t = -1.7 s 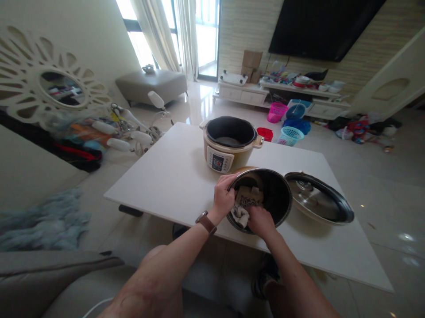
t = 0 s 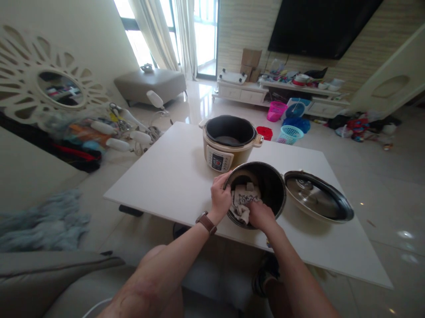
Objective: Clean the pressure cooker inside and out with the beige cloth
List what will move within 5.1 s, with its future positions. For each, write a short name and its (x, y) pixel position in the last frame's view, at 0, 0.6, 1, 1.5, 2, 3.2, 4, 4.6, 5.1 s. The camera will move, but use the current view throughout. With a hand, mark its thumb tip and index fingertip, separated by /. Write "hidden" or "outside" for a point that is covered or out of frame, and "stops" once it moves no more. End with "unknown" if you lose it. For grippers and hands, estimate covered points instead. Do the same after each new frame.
gold inner pot with black lining: (256, 194) (260, 195) (254, 199) (259, 197) (263, 200) (256, 199) (259, 197) stops
beige patterned cloth: (244, 201) (244, 198) (242, 203) (242, 197) (245, 197) (244, 202) (245, 201) (244, 199) (256, 195)
left hand: (228, 185)/(234, 172) (230, 189)/(236, 180) (225, 188)/(237, 172) (230, 189)/(240, 174) (232, 192)/(244, 178) (228, 187)/(240, 174) (230, 187)/(242, 175) (233, 190)/(241, 183) (231, 188)/(243, 175)
right hand: (249, 213)/(244, 210) (241, 212)/(237, 211) (248, 215)/(242, 214) (239, 211)/(234, 210) (240, 208)/(232, 207) (248, 215)/(242, 210) (250, 213)/(244, 209) (243, 213)/(238, 210) (261, 197)/(257, 190)

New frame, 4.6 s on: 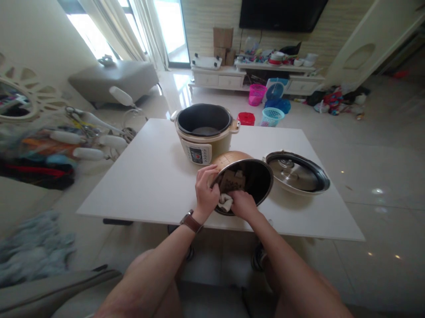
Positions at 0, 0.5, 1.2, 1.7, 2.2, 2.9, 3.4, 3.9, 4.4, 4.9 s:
gold inner pot with black lining: (242, 183) (239, 182) (233, 181) (237, 182) (237, 183) (234, 183) (235, 182) (241, 184) (233, 183) (242, 185)
beige patterned cloth: (229, 188) (240, 182) (227, 185) (235, 182) (229, 186) stops
left hand: (213, 181)/(220, 173) (211, 180)/(221, 164) (206, 178)/(215, 161) (213, 177)/(221, 164) (209, 179)/(218, 161) (206, 177)/(210, 164) (207, 182)/(218, 165) (213, 186)/(219, 168) (203, 180)/(213, 161) (214, 183)/(226, 169)
right hand: (230, 202)/(225, 200) (244, 183)/(240, 177) (235, 200)/(229, 199) (236, 184)/(232, 171) (238, 199)/(231, 199) (230, 203)/(222, 202) (237, 200)/(231, 199) (224, 197)/(215, 195) (232, 199)/(227, 200) (220, 194)/(214, 194)

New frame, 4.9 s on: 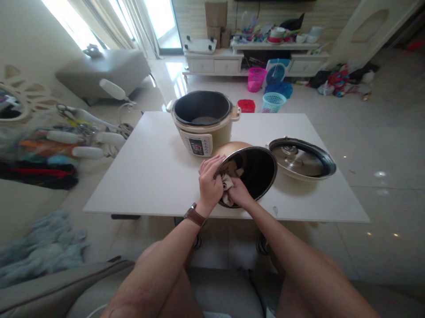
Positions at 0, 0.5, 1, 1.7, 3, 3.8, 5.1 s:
gold inner pot with black lining: (245, 174) (245, 174) (238, 175) (242, 174) (239, 173) (232, 172) (238, 174)
left hand: (216, 174)/(228, 159) (217, 173)/(227, 158) (209, 169)/(216, 155) (212, 172)/(220, 156) (209, 172)/(216, 155) (205, 167)/(203, 164) (213, 167)/(216, 157)
right hand: (223, 185)/(217, 185) (229, 191)/(222, 189) (235, 193)/(229, 194) (238, 191)/(232, 189) (237, 192)/(231, 189) (227, 193)/(221, 191) (217, 185)/(214, 186)

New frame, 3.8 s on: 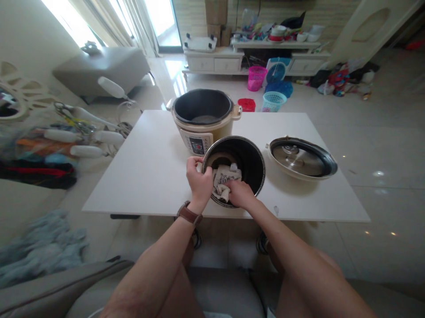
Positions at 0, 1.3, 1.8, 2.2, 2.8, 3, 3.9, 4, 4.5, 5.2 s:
gold inner pot with black lining: (234, 171) (240, 174) (236, 172) (229, 170) (225, 170) (229, 172) (243, 180) (246, 182) (247, 186) (239, 176)
beige patterned cloth: (226, 180) (224, 181) (227, 180) (260, 176) (321, 168) (317, 165) (313, 165) (312, 164) (318, 165) (315, 162)
left hand: (206, 166)/(204, 163) (215, 166)/(218, 156) (209, 170)/(211, 158) (207, 171)/(206, 160) (203, 175)/(201, 166) (205, 172)/(201, 162) (227, 166)/(214, 181) (232, 172)/(218, 186) (250, 211)/(238, 215) (224, 197)/(225, 202)
right hand: (229, 192)/(222, 191) (219, 185)/(216, 185) (235, 189)/(228, 186) unknown

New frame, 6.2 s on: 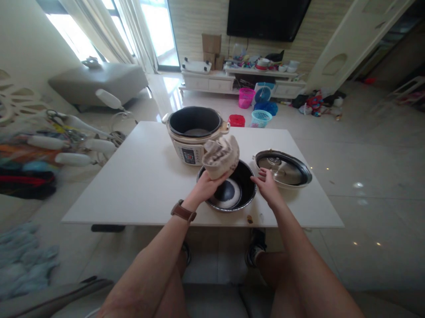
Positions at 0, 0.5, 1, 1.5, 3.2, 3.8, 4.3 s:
beige patterned cloth: (221, 156) (240, 194) (221, 175) (228, 183) (229, 190) (229, 190) hidden
left hand: (230, 173)/(230, 167) (240, 209)/(244, 206) (225, 175)/(225, 172) (223, 198)/(233, 192) (236, 202)/(241, 200) (235, 202)/(240, 202) unknown
right hand: (250, 176)/(257, 169) (249, 184)/(247, 180) (250, 181)/(245, 174) (251, 179)/(249, 171) (248, 179)/(246, 168) stops

